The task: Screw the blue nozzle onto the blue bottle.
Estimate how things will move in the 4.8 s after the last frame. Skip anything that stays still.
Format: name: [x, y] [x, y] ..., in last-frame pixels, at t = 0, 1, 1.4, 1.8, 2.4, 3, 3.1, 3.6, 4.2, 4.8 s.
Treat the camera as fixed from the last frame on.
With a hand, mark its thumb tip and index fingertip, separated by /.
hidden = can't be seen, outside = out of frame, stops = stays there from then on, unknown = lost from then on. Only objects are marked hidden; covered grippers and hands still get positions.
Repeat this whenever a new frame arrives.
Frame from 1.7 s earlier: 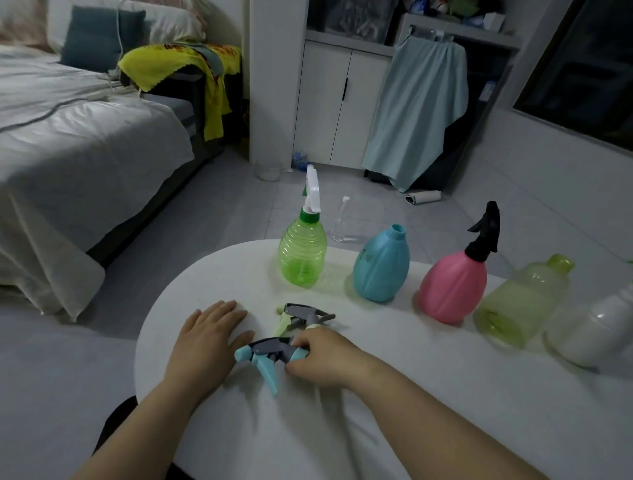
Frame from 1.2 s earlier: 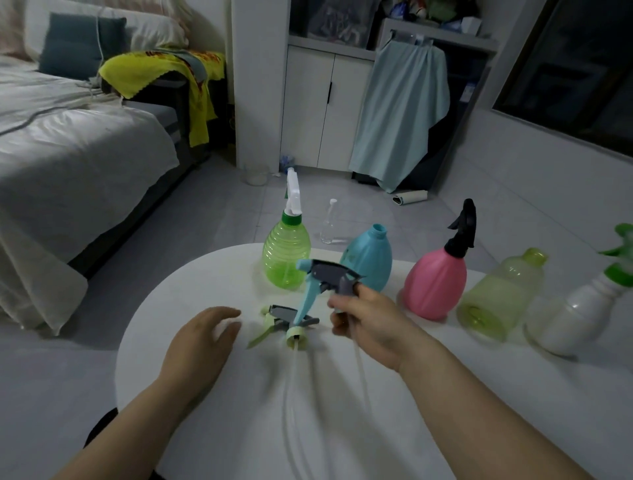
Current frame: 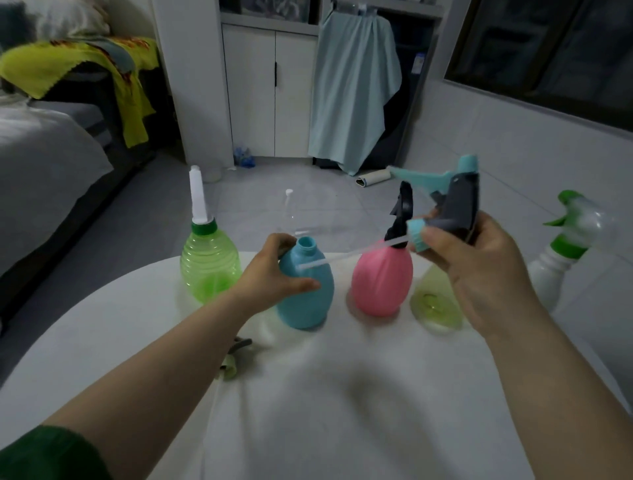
blue and gray spray nozzle: [457, 201] [343, 177] [291, 242] [283, 253] [294, 250] [308, 256] [312, 254] [316, 261] [307, 267] [290, 251]
blue bottle: [305, 287] [300, 330] [299, 330] [301, 331] [301, 332] [300, 331] [300, 331] [298, 330] [294, 329] [293, 331]
left hand: [318, 282]/[298, 242] [312, 332]/[291, 292] [311, 330]/[290, 290] [313, 330]/[292, 286] [313, 329]/[289, 287] [311, 329]/[289, 293] [311, 330]/[289, 293] [303, 332]/[290, 289] [295, 330]/[290, 279] [299, 340]/[279, 285]
right hand: [414, 227]/[429, 215] [332, 220]/[337, 192] [293, 278]/[291, 256] [286, 288]/[295, 269] [288, 293]/[287, 260] [279, 293]/[299, 265] [283, 295]/[293, 263] [282, 290]/[284, 277] [300, 290]/[296, 271] [280, 286]/[295, 266]

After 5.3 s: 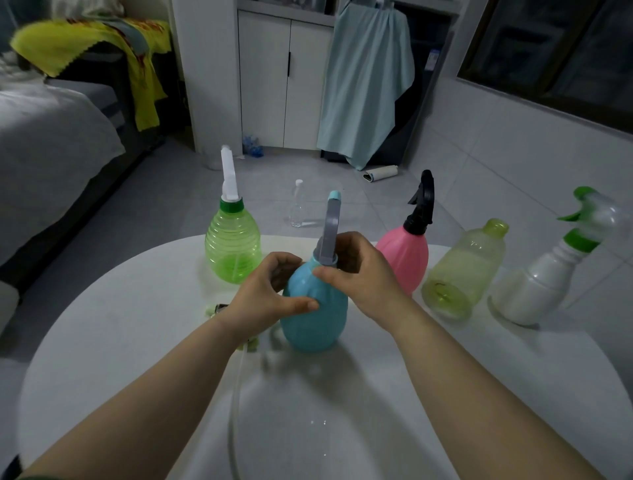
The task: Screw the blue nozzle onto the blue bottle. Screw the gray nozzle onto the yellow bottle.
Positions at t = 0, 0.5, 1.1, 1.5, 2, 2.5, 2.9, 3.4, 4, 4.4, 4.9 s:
blue and gray spray nozzle: [330, 228] [334, 232] [337, 232] [363, 185] [344, 182] stops
blue bottle: [315, 308] [315, 309] [316, 309] [335, 257] [326, 248] stops
gray spray nozzle with pale yellow trigger: [223, 311] [223, 311] [223, 311] [223, 311] [223, 311] [223, 311] [230, 317] [312, 284] [631, 224] outside outside
left hand: [314, 306]/[302, 264] [315, 306]/[302, 260] [322, 306]/[303, 258] [206, 322]/[209, 299] [192, 328]/[193, 304] [195, 329]/[195, 302] [188, 327]/[193, 306] [184, 334]/[194, 322] [480, 262]/[478, 240] [503, 251]/[466, 210] [528, 278]/[494, 220]
right hand: [310, 266]/[321, 243] [311, 265]/[316, 240] [310, 261]/[319, 242] [339, 213]/[342, 195] [326, 206]/[333, 191] [306, 262]/[310, 266] [239, 326]/[261, 319] [323, 289]/[314, 289] [584, 240]/[594, 227] outside outside

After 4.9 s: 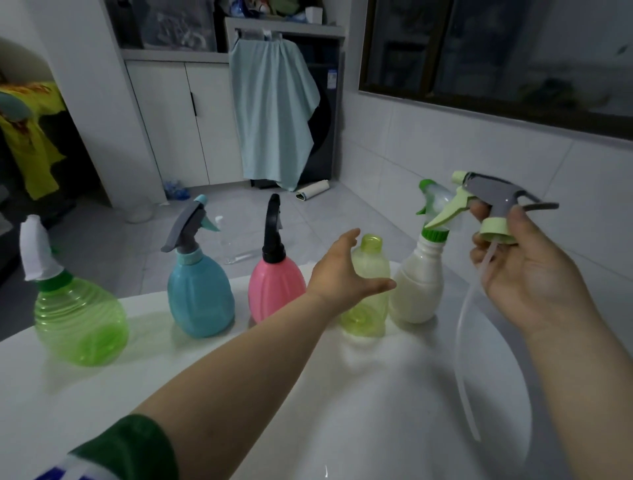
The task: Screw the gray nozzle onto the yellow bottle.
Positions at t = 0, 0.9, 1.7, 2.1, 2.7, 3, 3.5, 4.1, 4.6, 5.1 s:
gray spray nozzle with pale yellow trigger: [494, 193] [497, 131] [256, 278] [238, 295] [234, 295] [243, 292] [239, 295] [252, 279] [250, 292] [257, 290]
translucent yellow bottle: [367, 290] [292, 373] [293, 376] [293, 379] [295, 377] [294, 376] [295, 375] [295, 374] [296, 375] [300, 367]
left hand: [393, 281]/[357, 228] [303, 372]/[297, 310] [300, 373]/[287, 315] [300, 372]/[286, 314] [301, 372]/[288, 311] [302, 371]/[287, 311] [303, 371]/[288, 311] [301, 372]/[287, 305] [303, 373]/[288, 309] [311, 373]/[283, 301]
right hand: [505, 203]/[488, 196] [477, 148]/[474, 128] [281, 315]/[274, 287] [274, 335]/[268, 308] [268, 336]/[273, 315] [249, 328]/[277, 312] [255, 331]/[279, 325] [276, 327]/[273, 300] [281, 313]/[270, 302] [281, 311]/[275, 302]

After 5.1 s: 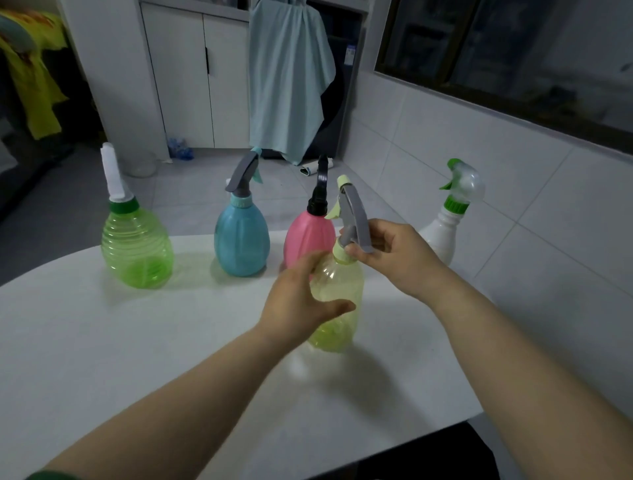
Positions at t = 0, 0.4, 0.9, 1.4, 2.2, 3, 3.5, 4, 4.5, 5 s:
gray spray nozzle with pale yellow trigger: [352, 214] [353, 214] [356, 216] [354, 215] [354, 215] [353, 216] [351, 218] [352, 219] [388, 205] [402, 169]
translucent yellow bottle: [334, 304] [334, 302] [334, 302] [332, 302] [331, 302] [331, 302] [329, 302] [329, 301] [359, 281] [371, 235]
left hand: [353, 301]/[330, 244] [351, 292]/[328, 248] [349, 296]/[332, 246] [350, 299]/[328, 255] [350, 301]/[327, 255] [348, 301]/[325, 255] [340, 301]/[332, 246] [343, 298]/[328, 246] [320, 303]/[305, 261] [286, 309]/[286, 288]
right hand: [340, 246]/[341, 236] [337, 249]/[341, 236] [336, 245]/[352, 240] [331, 248]/[334, 237] [328, 249]/[349, 234] [335, 253]/[335, 230] [332, 258]/[320, 234] [325, 252]/[327, 234] [357, 231]/[364, 221] [381, 191]/[383, 183]

